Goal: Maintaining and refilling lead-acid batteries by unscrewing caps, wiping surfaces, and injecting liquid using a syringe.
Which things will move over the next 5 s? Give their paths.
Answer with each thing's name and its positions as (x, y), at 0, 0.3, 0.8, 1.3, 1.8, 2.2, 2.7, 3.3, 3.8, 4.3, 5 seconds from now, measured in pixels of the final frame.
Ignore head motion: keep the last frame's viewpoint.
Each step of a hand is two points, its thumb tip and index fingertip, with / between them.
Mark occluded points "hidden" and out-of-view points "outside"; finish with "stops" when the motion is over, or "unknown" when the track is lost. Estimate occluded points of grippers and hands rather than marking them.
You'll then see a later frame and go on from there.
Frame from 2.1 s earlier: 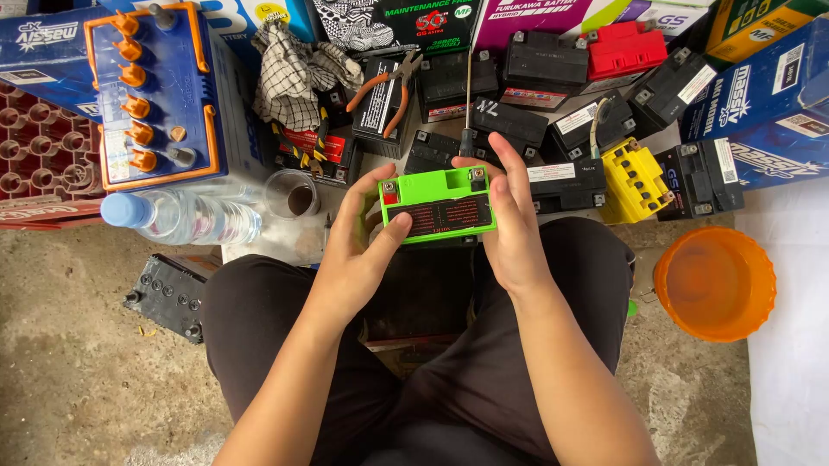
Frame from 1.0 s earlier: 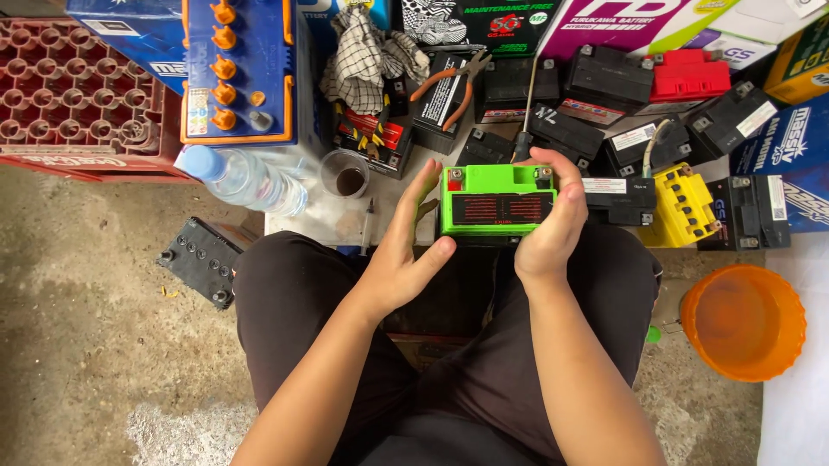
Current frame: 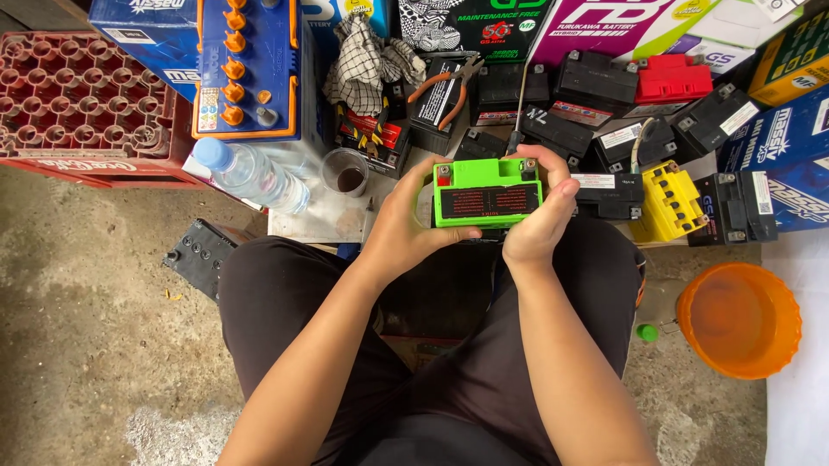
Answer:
green battery: (487, 193) (460, 221) (314, 253) (291, 247) (305, 243) (308, 238) (388, 213) (398, 204) (392, 217) (395, 211) (404, 193)
clear syringe with needle: hidden hidden hidden hidden (373, 255) (414, 246) (512, 194) (529, 179) (516, 176) (512, 177) (497, 175)
left hand: (477, 241)/(447, 161) (463, 271)/(421, 191) (354, 287)/(278, 242) (338, 278)/(259, 242) (344, 268)/(271, 235) (347, 268)/(272, 234) (411, 242)/(353, 204) (416, 234)/(362, 197) (414, 247)/(363, 210) (416, 239)/(364, 199) (241, 238)/(266, 223)
right hand: (579, 185)/(518, 150) (568, 201)/(492, 162) (404, 229)/(405, 212) (363, 263)/(377, 260) (369, 261)/(374, 256) (409, 280)/(403, 252) (501, 245)/(508, 215) (518, 226)/(518, 200) (506, 216)/(508, 195) (501, 215)/(503, 194) (492, 223)/(495, 196)

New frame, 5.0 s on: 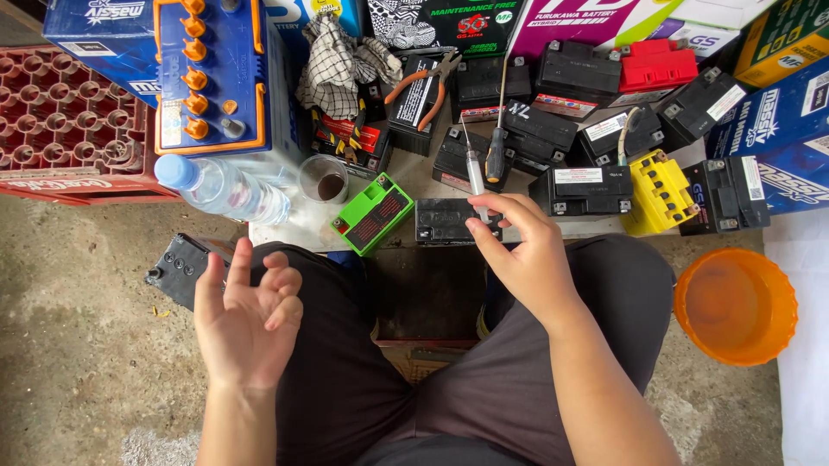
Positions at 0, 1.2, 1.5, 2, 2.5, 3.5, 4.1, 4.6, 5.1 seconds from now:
clear syringe with needle: (475, 179) (470, 181) (466, 180) (475, 165) (585, 130) (565, 90) (556, 74) stops
checkered cloth: (341, 70) (341, 70) (341, 70) (346, 39) (497, 168) (494, 181) (524, 131) (494, 132) (479, 136)
left hand: (215, 260)/(241, 242) (335, 253)/(325, 233) (379, 129)/(359, 83) (318, 59)/(321, 25) (451, 200)/(470, 166) (469, 187)/(479, 153) (470, 179)/(459, 150) (486, 212)/(464, 208) (481, 211)/(464, 204)
right hand: (471, 229)/(472, 202) (463, 228)/(463, 208) (466, 235)/(467, 208) (469, 227)/(471, 199) (561, 182)/(583, 147) (545, 114)/(567, 82) (516, 135)/(538, 87) (498, 163)/(479, 117) (489, 167)/(460, 127)

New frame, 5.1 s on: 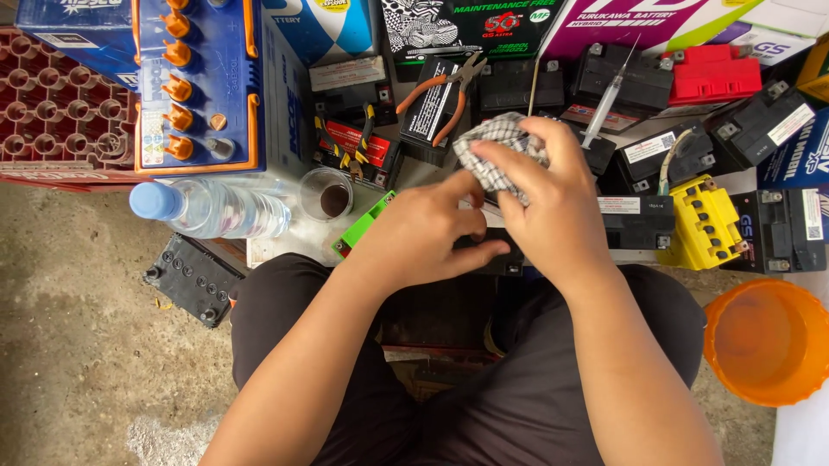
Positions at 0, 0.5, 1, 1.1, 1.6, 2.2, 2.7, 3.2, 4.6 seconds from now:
checkered cloth: (500, 150) (604, 106) (564, 90) (567, 90) (566, 88) (579, 81) stops
yellow and black handled pliers: (347, 145) (347, 145) (366, 124) (367, 124) (344, 82) (512, 156) (512, 134) (510, 116) (505, 125)
black battery with red-labelled top: (359, 154) (359, 154) (359, 154) (359, 154) (359, 154) (359, 154) (359, 154) (359, 154) (377, 142)
battery cover with red label: (358, 144) (358, 144) (358, 144) (358, 144) (358, 144) (358, 144) (358, 144) (358, 144) (374, 138)
left hand: (497, 247)/(478, 235) (373, 141)/(357, 111) (360, 151)/(350, 104) (357, 148)/(353, 104) (362, 122)/(337, 58) (439, 183)/(432, 126) (362, 123)/(351, 61) (364, 126)/(361, 61) (403, 175)/(336, 101)
right hand: (511, 191)/(478, 145) (585, 125)/(652, 66) (529, 122)/(578, 66) (526, 125)/(570, 67) (527, 99)/(577, 45) (492, 169)/(510, 103) (492, 148)/(525, 91) (476, 158)/(517, 95) (464, 160)/(509, 91)

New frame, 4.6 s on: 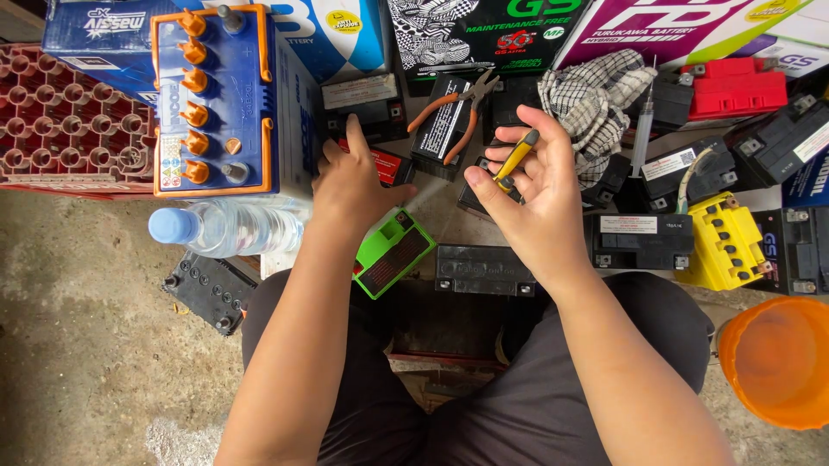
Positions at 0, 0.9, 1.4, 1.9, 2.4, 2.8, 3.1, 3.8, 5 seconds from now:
yellow and black handled pliers: (514, 159) (513, 165) (517, 164) (539, 162) (582, 159) (615, 169) (628, 180) (617, 233) (563, 282)
black battery with red-labelled top: (385, 168) (383, 166) (371, 155) (375, 147) (494, 269) (503, 269) (509, 275) (495, 276) (494, 280)
battery cover with red label: (382, 164) (381, 163) (368, 153) (365, 152) (493, 270) (502, 270) (508, 273) (503, 269) (499, 279)
left hand: (411, 191)/(345, 118) (400, 190)/(350, 100) (402, 182)/(350, 87) (407, 184)/(349, 62) (497, 324)/(545, 190) (501, 319)/(541, 195) (515, 326)/(540, 198) (481, 332)/(456, 178) (466, 332)/(465, 216)
right hand: (473, 183)/(519, 115) (468, 192)/(510, 122) (470, 188)/(517, 118) (494, 177)/(546, 112) (564, 153)/(610, 99) (592, 162)/(646, 109) (600, 172)/(675, 113) (610, 203)/(601, 159) (536, 253)/(553, 252)

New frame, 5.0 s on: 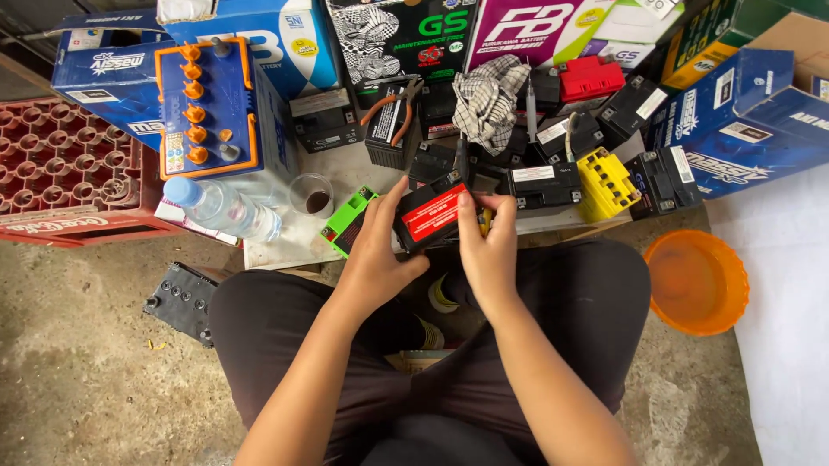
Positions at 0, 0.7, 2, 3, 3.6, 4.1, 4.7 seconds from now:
yellow and black handled pliers: (484, 217) (485, 226) (518, 215) (519, 215) (517, 215) (517, 217) (515, 211)
left hand: (422, 264)/(405, 174) (429, 255)/(408, 188) stops
right hand: (460, 196)/(476, 200) (458, 221)/(477, 200) (490, 224)/(551, 169) (497, 232)/(550, 169) (493, 235)/(543, 165) (503, 244)/(519, 194) (505, 233)/(503, 194)

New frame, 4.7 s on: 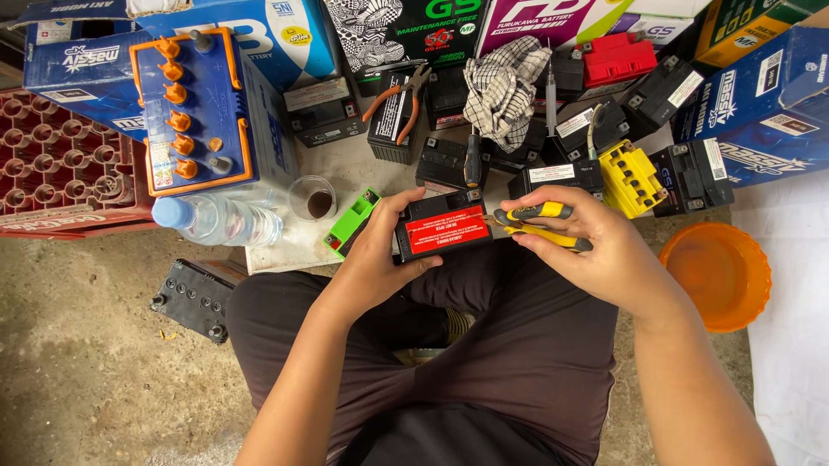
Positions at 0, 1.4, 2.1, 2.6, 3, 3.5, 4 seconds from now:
yellow and black handled pliers: (538, 223) (533, 216) (542, 216) (544, 212) (541, 215) (536, 211) (561, 212)
battery cover with red label: (447, 229) (444, 229) (445, 228) (445, 225) (448, 226) (451, 221) (438, 176)
left hand: (434, 267)/(421, 192) (432, 269)/(414, 186) (438, 268)/(413, 180) (446, 271)/(403, 175) (451, 251)/(447, 205) (456, 245)/(450, 202) (441, 208)/(432, 157)
right hand: (526, 246)/(524, 204) (524, 237)/(511, 207) (534, 228)/(547, 187) (538, 225)/(556, 184) (538, 229)/(555, 193) (545, 221)/(552, 192) (596, 206)/(590, 190)

